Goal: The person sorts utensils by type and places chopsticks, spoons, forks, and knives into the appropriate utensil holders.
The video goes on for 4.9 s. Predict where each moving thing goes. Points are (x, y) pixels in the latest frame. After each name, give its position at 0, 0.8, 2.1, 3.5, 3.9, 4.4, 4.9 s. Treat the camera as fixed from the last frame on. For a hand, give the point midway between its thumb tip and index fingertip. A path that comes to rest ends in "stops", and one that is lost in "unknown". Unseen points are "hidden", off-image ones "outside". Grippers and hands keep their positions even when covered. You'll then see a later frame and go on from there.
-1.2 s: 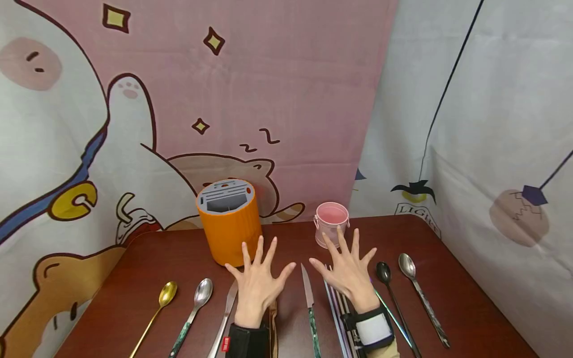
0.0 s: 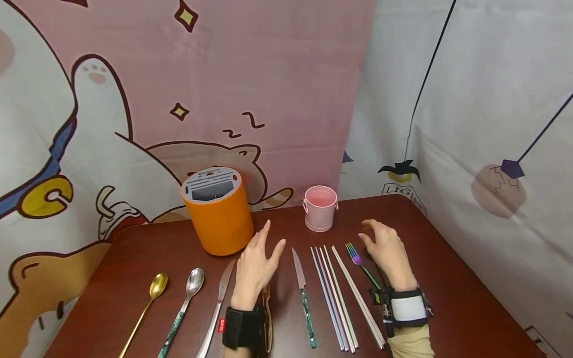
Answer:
knife with green patterned handle: (304, 295) (304, 295) (316, 287) (344, 185) (341, 193) hidden hidden
left hand: (276, 233) (305, 201) (312, 202) stops
right hand: (363, 231) (315, 290) (315, 297) (339, 189) (336, 196) (331, 204) (334, 202)

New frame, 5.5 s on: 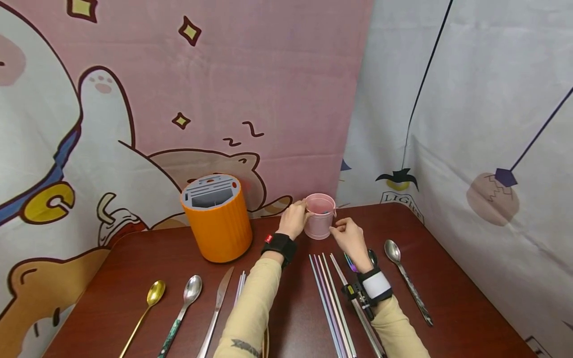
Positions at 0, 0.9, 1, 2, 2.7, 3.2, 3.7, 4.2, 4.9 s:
gold table knife: (267, 314) (267, 314) (267, 314) (267, 314) (271, 310) (274, 299) (278, 280) (284, 271) (288, 275)
left hand: (310, 212) (280, 230) (270, 255) (265, 316) (271, 319) (271, 308) (275, 293) (282, 287) (287, 288)
right hand: (334, 226) (320, 245) (317, 247) (308, 256) (308, 257) (306, 257) (300, 255) (289, 257) (284, 266)

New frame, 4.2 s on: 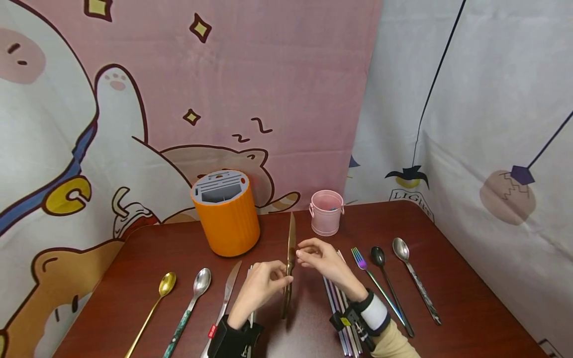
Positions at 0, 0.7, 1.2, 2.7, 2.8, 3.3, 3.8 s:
gold table knife: (290, 264) (294, 266) (296, 266) (345, 219) (350, 215) (350, 202) (342, 200)
silver table knife: (223, 308) (223, 308) (223, 308) (223, 308) (223, 308) (223, 308) (221, 289)
left hand: (289, 282) (294, 283) (295, 283) (220, 307) (216, 303) (220, 307) (222, 313)
right hand: (297, 253) (291, 261) (293, 262) (344, 221) (351, 214) (351, 199) (340, 202)

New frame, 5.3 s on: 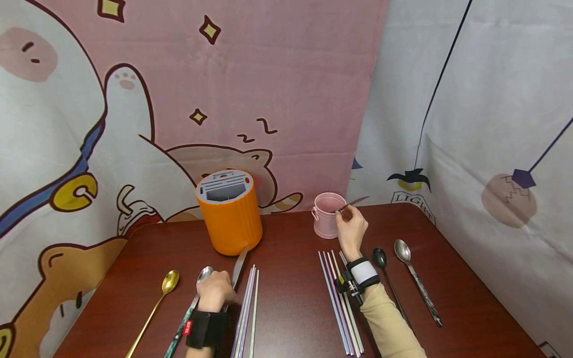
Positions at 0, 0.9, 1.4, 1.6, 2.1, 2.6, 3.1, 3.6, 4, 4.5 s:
silver table knife: (235, 281) (244, 266) (258, 261) (265, 261) (278, 258) (287, 253) (310, 237) (348, 220) (359, 215) (350, 209)
left hand: (230, 301) (239, 286) (255, 278) (260, 276) (271, 273) (279, 271) (303, 254) (317, 226) (323, 220) (325, 221)
right hand: (341, 210) (315, 229) (283, 248) (278, 252) (279, 256) (286, 250) (308, 235) (353, 217) (361, 215) (351, 208)

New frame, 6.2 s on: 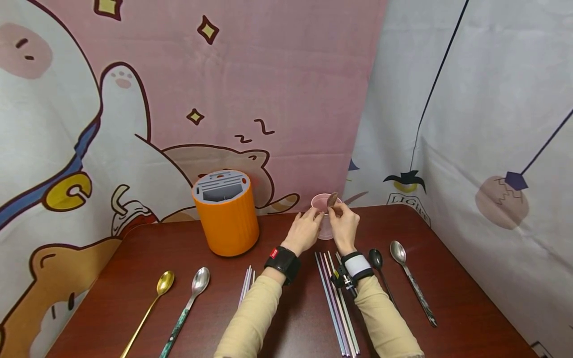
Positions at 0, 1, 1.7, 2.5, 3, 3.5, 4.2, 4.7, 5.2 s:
long gold spoon: (150, 309) (150, 309) (150, 309) (150, 309) (157, 299) (160, 263) (165, 204) (173, 173) (193, 186)
left hand: (322, 221) (309, 223) (230, 241) (151, 297) (148, 315) unknown
right hand: (330, 208) (330, 210) (275, 207) (234, 206) stops

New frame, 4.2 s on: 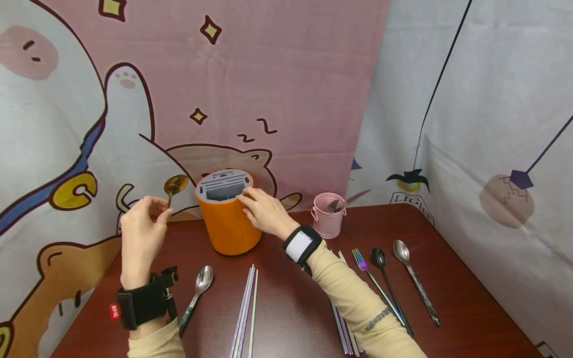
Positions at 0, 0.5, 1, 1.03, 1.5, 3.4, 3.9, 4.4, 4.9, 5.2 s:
long gold spoon: (169, 204) (177, 172) (197, 185) (197, 186) (199, 187) stops
silver spoon with green patterned handle: (191, 308) (191, 308) (191, 308) (191, 308) (191, 308) (191, 308) (193, 313) (191, 314) (188, 302) (183, 282)
left hand: (164, 209) (176, 169) (195, 185) stops

